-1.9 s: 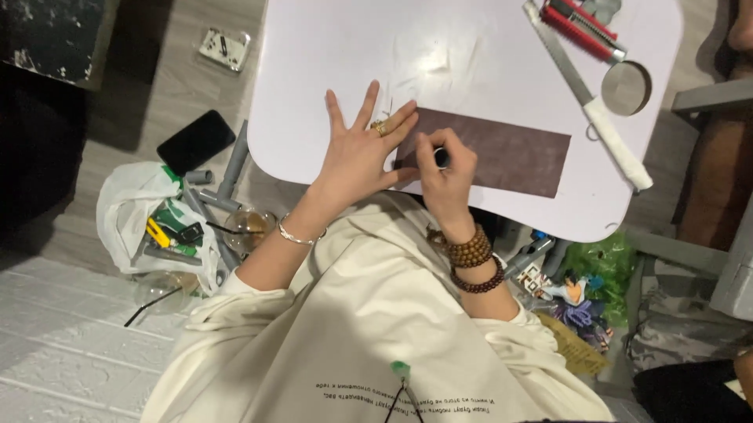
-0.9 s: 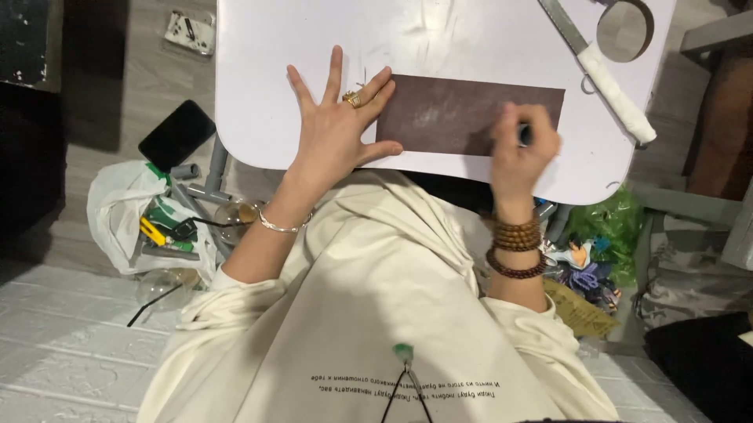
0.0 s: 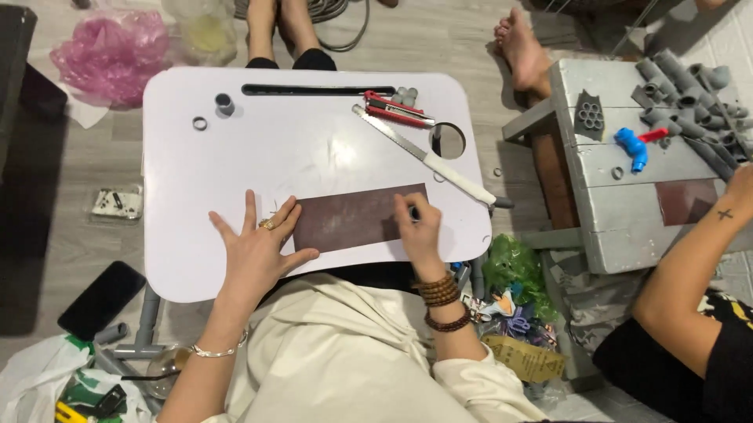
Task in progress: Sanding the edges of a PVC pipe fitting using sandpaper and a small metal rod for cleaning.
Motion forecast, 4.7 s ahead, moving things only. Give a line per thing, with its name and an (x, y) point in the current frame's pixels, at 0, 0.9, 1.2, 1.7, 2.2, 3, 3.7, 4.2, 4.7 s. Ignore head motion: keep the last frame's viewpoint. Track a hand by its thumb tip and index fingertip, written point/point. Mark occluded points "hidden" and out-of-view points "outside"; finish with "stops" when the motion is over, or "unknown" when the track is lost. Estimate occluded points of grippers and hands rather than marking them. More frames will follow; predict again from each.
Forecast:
short gray PVC pipe: (414, 213) (383, 196) (416, 194) (359, 211) (425, 204) (380, 209) (329, 218) (419, 202) (370, 211)
right hand: (393, 198)/(393, 213) (370, 180)/(368, 192) (398, 173)/(394, 195) (341, 189)/(339, 214) (411, 187)/(404, 208) (369, 188)/(361, 212) (317, 200)/(322, 219) (410, 179)/(401, 198) (351, 192)/(352, 202)

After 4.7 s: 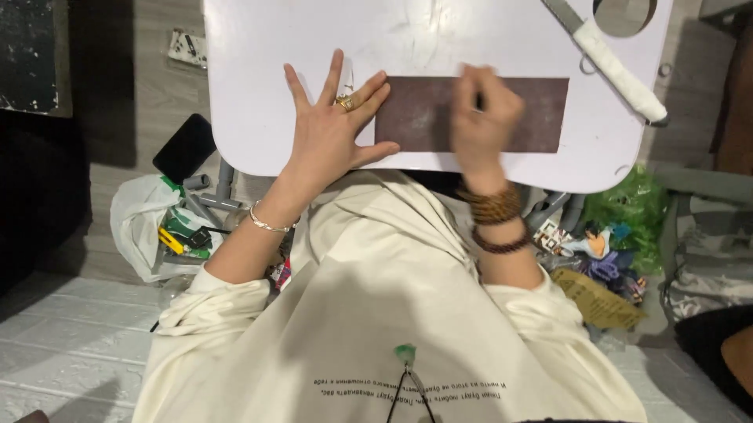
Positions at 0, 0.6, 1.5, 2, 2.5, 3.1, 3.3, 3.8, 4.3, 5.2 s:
short gray PVC pipe: (479, 101) (406, 104) (576, 79) (486, 46) (496, 45) (494, 47) (500, 46) (494, 51) (491, 63) (464, 126)
left hand: (402, 145)/(388, 81) (401, 147)/(394, 72) (400, 114)/(389, 42) (401, 115)/(410, 50) (402, 101)/(413, 49) (398, 92)/(409, 45) (397, 92)/(413, 44) (394, 94)/(410, 45) (384, 123)/(383, 46) (469, 148)/(475, 90)
right hand: (461, 68)/(458, 84) (398, 75)/(398, 86) (570, 69)/(584, 59) (477, 49)/(490, 34) (484, 48)/(498, 32) (479, 50)/(494, 30) (484, 49)/(499, 28) (473, 58)/(491, 40) (476, 70)/(487, 48) (487, 134)/(478, 99)

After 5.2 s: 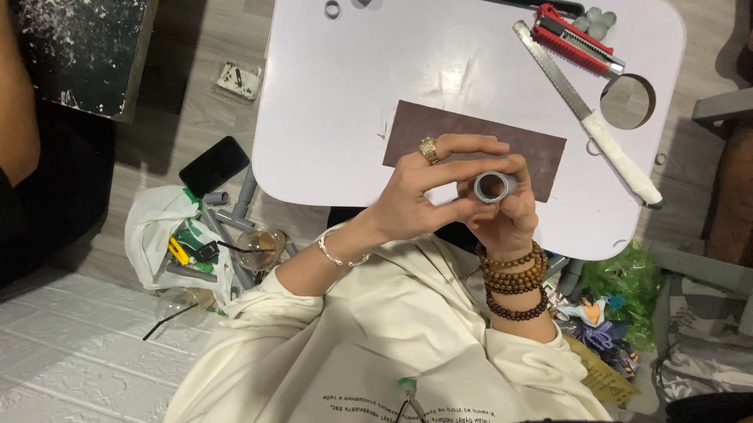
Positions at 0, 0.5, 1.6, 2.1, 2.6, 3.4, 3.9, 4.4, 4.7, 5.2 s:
short gray PVC pipe: (491, 188) (458, 153) (451, 169) (443, 156) (445, 153) (445, 157) (447, 158) (452, 155) (445, 150) (450, 152)
left hand: (495, 208)/(505, 162) (469, 170)/(466, 135) (468, 182)/(473, 153) (460, 170)/(464, 142) (459, 171)/(463, 142) (457, 169)/(466, 149) (456, 163)/(466, 153) (457, 160)/(469, 148) (453, 160)/(463, 144) (460, 163)/(470, 148)
right hand: (509, 197)/(503, 167) (473, 185)/(487, 145) (480, 166)/(483, 164) (503, 152)/(498, 152) (484, 157)/(484, 153) (480, 162)/(477, 161) (470, 158)/(469, 159) (477, 159)/(477, 159) (501, 151)/(500, 153) (477, 162)/(476, 155)

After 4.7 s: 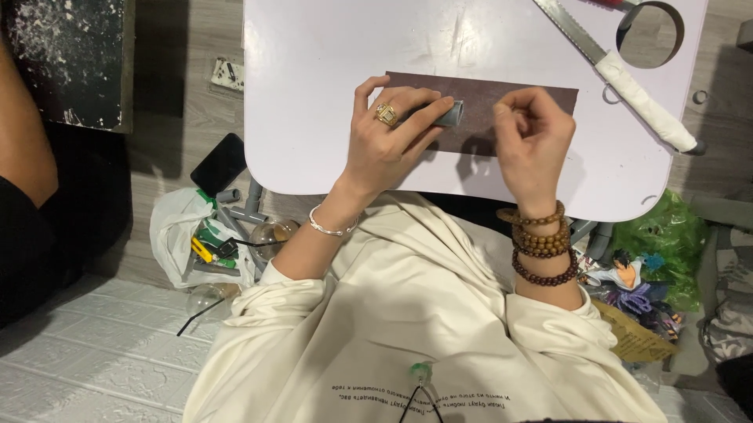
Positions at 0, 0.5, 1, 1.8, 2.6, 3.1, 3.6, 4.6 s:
short gray PVC pipe: (433, 113) (439, 115) (443, 124) (435, 122) (432, 126) (435, 126) (443, 136) (438, 142)
left hand: (445, 123)/(451, 104) (451, 126)/(458, 107) (450, 126)/(460, 117) (445, 134)/(451, 112) (444, 142)/(446, 117) (447, 139)/(446, 113) (450, 149)/(451, 127) (442, 156)/(445, 134)
right hand: (496, 106)/(496, 107) (471, 121)/(469, 113) (469, 120)/(467, 129) (502, 108)/(504, 106) (464, 134)/(461, 134) (465, 129)/(460, 131) (468, 136)/(460, 141) (468, 143)/(465, 159)

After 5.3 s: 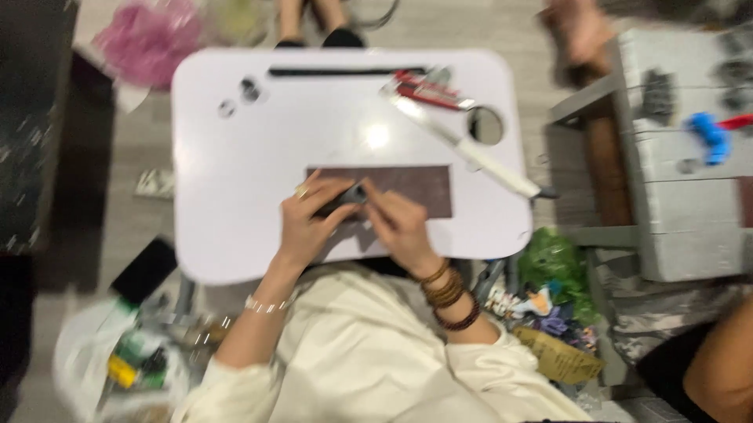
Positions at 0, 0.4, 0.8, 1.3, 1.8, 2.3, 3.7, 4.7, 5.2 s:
short gray PVC pipe: (342, 197) (342, 199) (347, 203) (352, 203) (353, 204) (351, 204) (358, 208) stops
left hand: (356, 206)/(350, 185) (357, 207)/(350, 186) (359, 210)/(353, 189) (361, 213)/(360, 195) (362, 213)/(360, 197) (362, 218)/(357, 196) (366, 214)/(366, 199) (368, 218)/(368, 204) (367, 220)/(369, 205)
right hand: (367, 204)/(361, 181) (372, 210)/(367, 204) (370, 203)/(368, 193) (374, 209)/(375, 201) (375, 210)/(379, 206) (391, 200)/(398, 198) (379, 199)/(377, 198) (379, 203)/(378, 205) (380, 204)/(377, 205)

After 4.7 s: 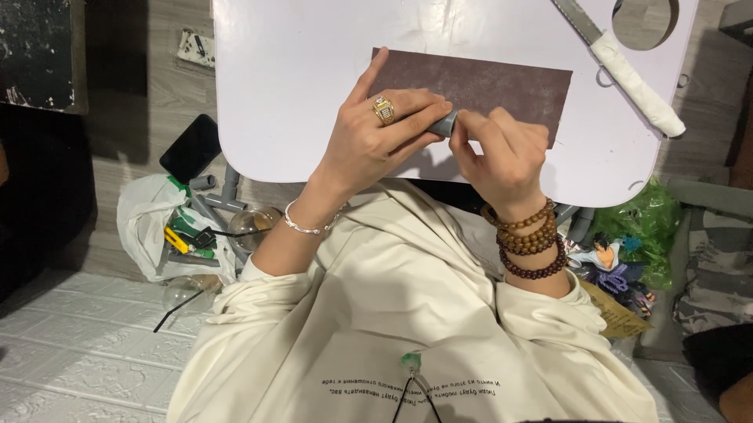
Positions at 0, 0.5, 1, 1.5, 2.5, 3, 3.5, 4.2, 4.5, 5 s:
short gray PVC pipe: (433, 123) (432, 123) (435, 124) (436, 128) (431, 121) (432, 121) (439, 128) (480, 98) (459, 97) (453, 106)
left hand: (442, 133)/(448, 114) (440, 135)/(447, 115) (441, 133)/(446, 120) (441, 128)/(450, 122) (439, 133)/(442, 113) (441, 133)/(444, 111) (450, 152)/(447, 119) (400, 114)/(397, 87) stops
right hand: (462, 115)/(462, 117) (462, 115)/(460, 117) (474, 117)/(470, 117) (460, 130)/(456, 133) (455, 132)/(461, 124) (456, 135)/(462, 129) (450, 141)/(433, 115) (457, 103)/(474, 78) (437, 102)/(450, 85) (432, 113)/(444, 108)

